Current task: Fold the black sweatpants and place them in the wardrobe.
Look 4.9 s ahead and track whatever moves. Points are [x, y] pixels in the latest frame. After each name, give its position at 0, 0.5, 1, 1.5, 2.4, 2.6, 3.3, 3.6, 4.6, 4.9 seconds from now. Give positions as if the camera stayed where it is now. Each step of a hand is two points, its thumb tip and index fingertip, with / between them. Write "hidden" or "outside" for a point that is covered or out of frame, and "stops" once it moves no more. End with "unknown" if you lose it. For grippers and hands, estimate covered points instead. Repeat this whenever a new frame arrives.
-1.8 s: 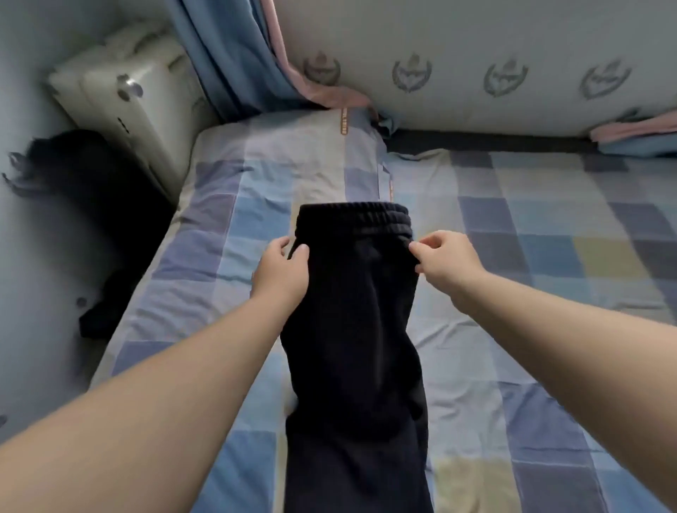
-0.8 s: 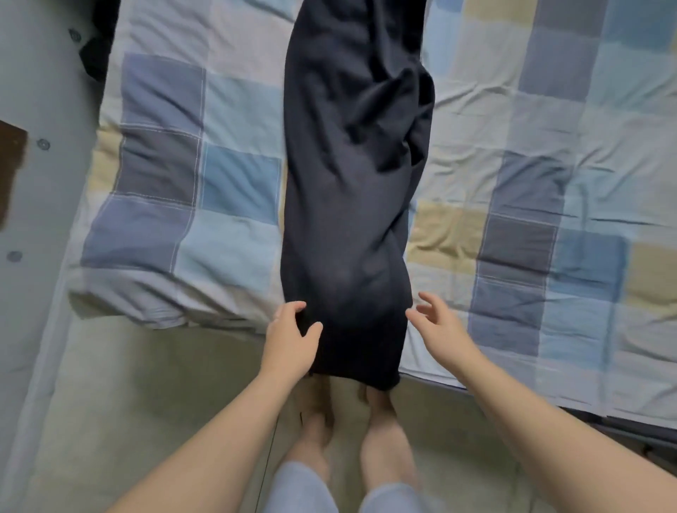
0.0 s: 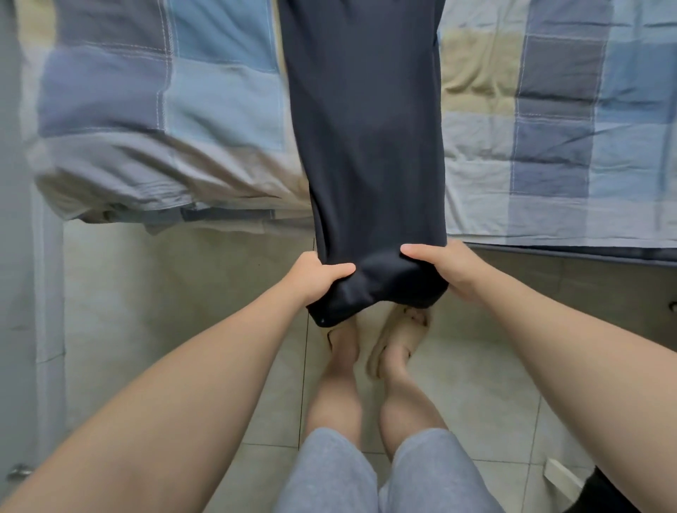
black sweatpants: [370, 127] [374, 149] [400, 226] [420, 194] [394, 71] [385, 82] [376, 123] [370, 136] [368, 74] [371, 75]
left hand: [353, 267]/[340, 262] [344, 332]/[344, 332] outside outside outside outside outside outside [363, 119]/[299, 115] [363, 155]/[328, 172]
right hand: [398, 251]/[403, 247] [454, 337]/[453, 330] outside outside outside outside outside outside [426, 136]/[434, 153] [431, 151]/[450, 178]

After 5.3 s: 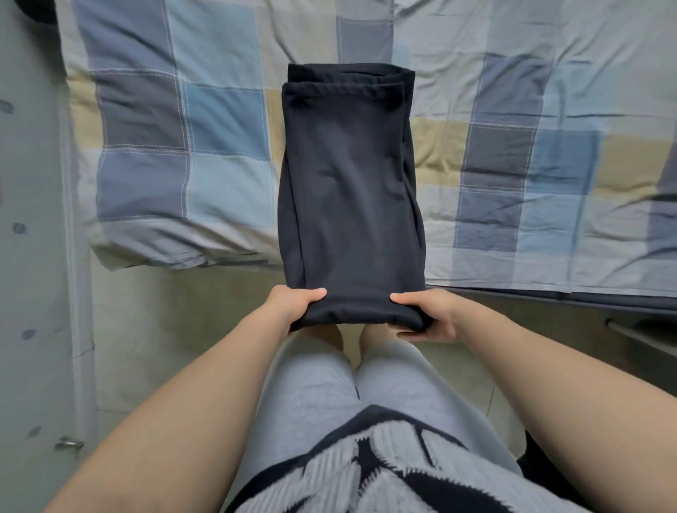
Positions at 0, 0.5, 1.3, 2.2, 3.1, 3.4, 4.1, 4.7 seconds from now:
black sweatpants: [351, 196] [353, 142] [353, 120] [366, 175] [429, 321] outside hidden outside
left hand: [327, 289]/[307, 294] [299, 163]/[304, 164] [340, 134]/[290, 96] [354, 165]/[339, 188] [386, 272]/[368, 251] [655, 420]/[611, 355] unknown
right hand: [387, 302]/[392, 307] [420, 161]/[419, 164] [380, 155]/[396, 119] [398, 200]/[398, 204] [479, 347]/[491, 333] outside outside outside

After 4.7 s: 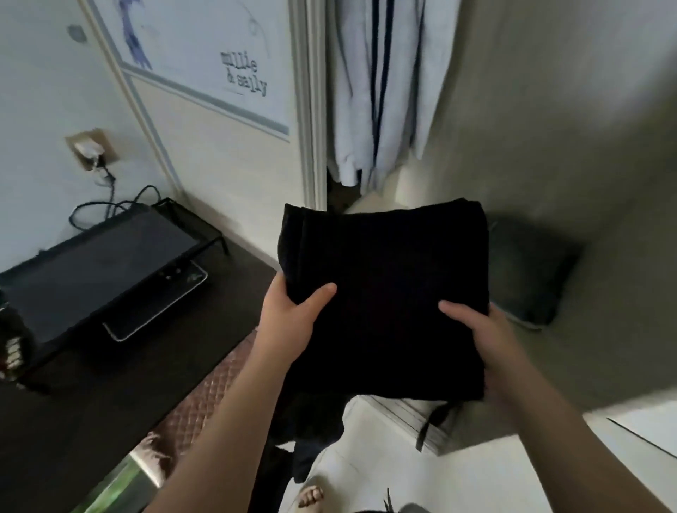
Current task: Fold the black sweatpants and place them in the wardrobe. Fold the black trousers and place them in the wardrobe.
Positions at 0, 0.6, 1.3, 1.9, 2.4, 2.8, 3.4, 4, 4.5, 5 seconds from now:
black sweatpants: [384, 301] [475, 268] [532, 226] [516, 246] [515, 250] [498, 256] stops
black trousers: [305, 434] [305, 434] [305, 434] [305, 434] [305, 434] [305, 434] [305, 434] [305, 434] [245, 465] outside
left hand: [332, 284]/[312, 267] [438, 255]/[423, 241] [506, 214]/[496, 202] [506, 249]/[509, 231] [506, 253]/[508, 233] [475, 293]/[478, 270] [449, 293]/[443, 266] [345, 392]/[330, 353] [213, 475]/[180, 462] outside
right hand: [436, 308]/[442, 290] [508, 283]/[517, 277] [562, 250]/[576, 251] [523, 261]/[546, 250] [519, 263]/[543, 254] [499, 303]/[520, 293] [472, 307]/[487, 290] [383, 384]/[375, 349] [288, 451]/[279, 389] outside/[230, 452]

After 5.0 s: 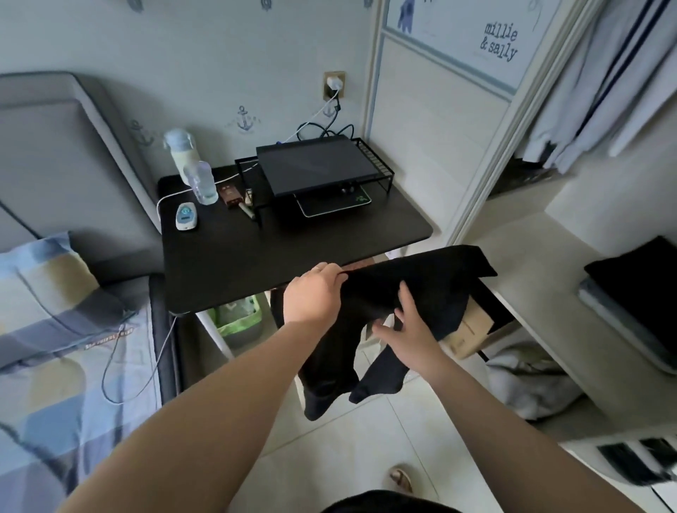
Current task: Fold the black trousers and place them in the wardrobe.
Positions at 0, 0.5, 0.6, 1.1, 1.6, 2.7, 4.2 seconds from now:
black trousers: [376, 312] [197, 370] [132, 395] outside outside outside outside
left hand: [341, 272]/[340, 278] [66, 313]/[91, 330] outside outside outside outside unknown
right hand: [369, 327]/[398, 281] [114, 470]/[157, 383] [104, 455]/[111, 438] outside outside unknown

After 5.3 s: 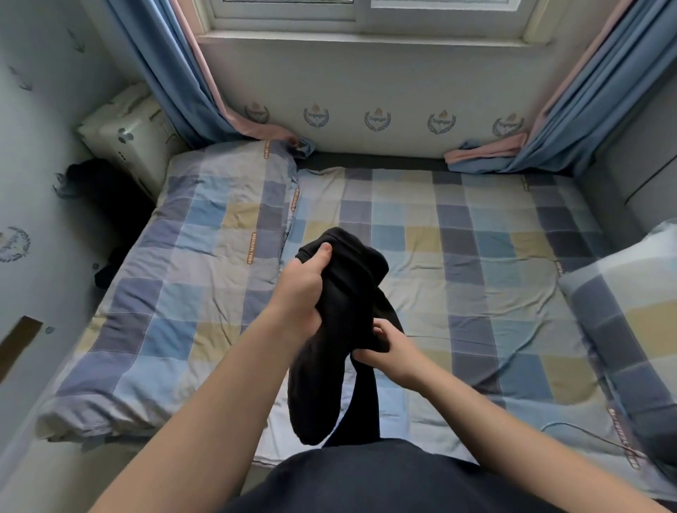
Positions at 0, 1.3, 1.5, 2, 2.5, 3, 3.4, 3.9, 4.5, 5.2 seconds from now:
black trousers: [338, 323] [363, 333] [362, 340] [372, 343] [382, 347] [368, 313] [361, 312] [354, 287] [374, 28] outside
left hand: [327, 247]/[339, 252] [346, 282]/[349, 287] [335, 266]/[328, 277] [376, 313]/[371, 287] [310, 283]/[320, 280] [264, 246]/[274, 246] [219, 266]/[225, 264] [222, 201]/[240, 190] outside outside
right hand: [351, 355]/[361, 326] [385, 294]/[396, 254] [373, 385]/[365, 313] [398, 257]/[397, 269] [422, 283]/[419, 278] [480, 267]/[466, 268] [512, 264]/[503, 257] [489, 208]/[475, 205] outside unknown

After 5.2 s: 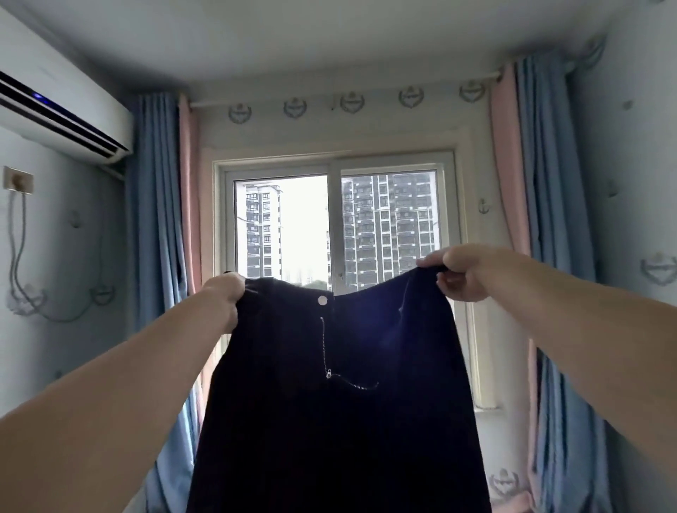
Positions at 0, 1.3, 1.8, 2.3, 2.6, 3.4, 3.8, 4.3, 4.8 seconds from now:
black trousers: [338, 402] [351, 373] [284, 373] [130, 501] hidden hidden outside outside outside
left hand: [241, 290]/[255, 291] [313, 265]/[316, 255] [236, 288]/[245, 267] [126, 300]/[163, 267] outside outside outside outside outside
right hand: [416, 273]/[422, 271] [393, 271]/[390, 291] [347, 269]/[352, 276] [296, 246]/[305, 261] [166, 276]/[211, 308] outside outside outside outside

